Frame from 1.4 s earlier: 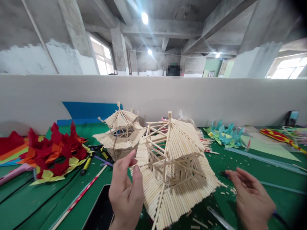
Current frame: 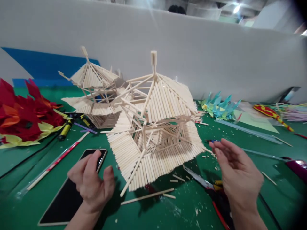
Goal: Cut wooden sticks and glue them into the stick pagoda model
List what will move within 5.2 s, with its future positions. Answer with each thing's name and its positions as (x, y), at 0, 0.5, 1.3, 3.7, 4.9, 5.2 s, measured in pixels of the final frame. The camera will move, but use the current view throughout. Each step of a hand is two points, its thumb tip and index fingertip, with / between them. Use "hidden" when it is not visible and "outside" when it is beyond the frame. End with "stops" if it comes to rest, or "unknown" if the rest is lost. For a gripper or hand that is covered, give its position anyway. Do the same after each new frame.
short wooden stick piece: (169, 174) (169, 174) (170, 173) hidden (126, 123) (125, 119)
left hand: (110, 166)/(97, 153) (109, 163)/(104, 151) (108, 159)/(104, 151) unknown
right hand: (216, 153)/(220, 143) (194, 184)/(192, 176) (180, 182)/(172, 175) unknown

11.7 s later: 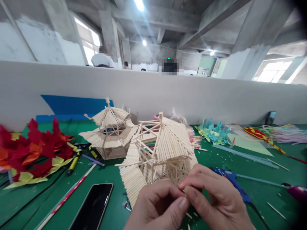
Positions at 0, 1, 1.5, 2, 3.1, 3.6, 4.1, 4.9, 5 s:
short wooden stick piece: (185, 192) (148, 167) (151, 158) (151, 155) (155, 156) stops
left hand: (187, 192)/(185, 205) (150, 170)/(152, 167) (154, 160)/(154, 160) (155, 155)/(155, 165) (158, 154)/(152, 164) (158, 155)/(152, 166) (158, 154)/(154, 165) (159, 154)/(151, 166) (159, 154)/(151, 165)
right hand: (185, 191)/(179, 188) (162, 167)/(156, 143) (162, 163)/(153, 144) (162, 164)/(155, 142) (170, 169)/(172, 145) (163, 167)/(163, 142) (160, 162)/(160, 140) (164, 163)/(166, 137) (165, 163)/(167, 136)

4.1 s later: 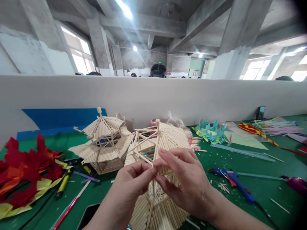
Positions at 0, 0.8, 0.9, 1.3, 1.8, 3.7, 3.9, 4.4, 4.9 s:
short wooden stick piece: (155, 166) (156, 167) (155, 167) (155, 168) (155, 169) outside (206, 227) (201, 227) outside
left hand: (159, 167)/(155, 179) (159, 167)/(152, 181) (159, 166)/(152, 180) (157, 168)/(152, 180) (159, 169)/(154, 179) outside outside (205, 229)/outside outside
right hand: (161, 176)/(159, 153) (166, 176)/(165, 149) (167, 176)/(167, 148) (168, 182)/(169, 151) (167, 181)/(161, 157) (243, 187)/(243, 181) (239, 185)/(239, 180) outside outside

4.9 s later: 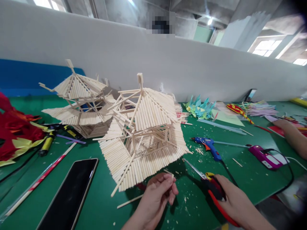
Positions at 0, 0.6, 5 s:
scissors with red and yellow handles: (211, 184) (203, 202) hidden
short wooden stick piece: (173, 176) (176, 185) hidden
left hand: (173, 177)/(174, 180) (180, 185)/(180, 187) unknown
right hand: (213, 191)/(210, 182) (213, 227)/(200, 202) unknown

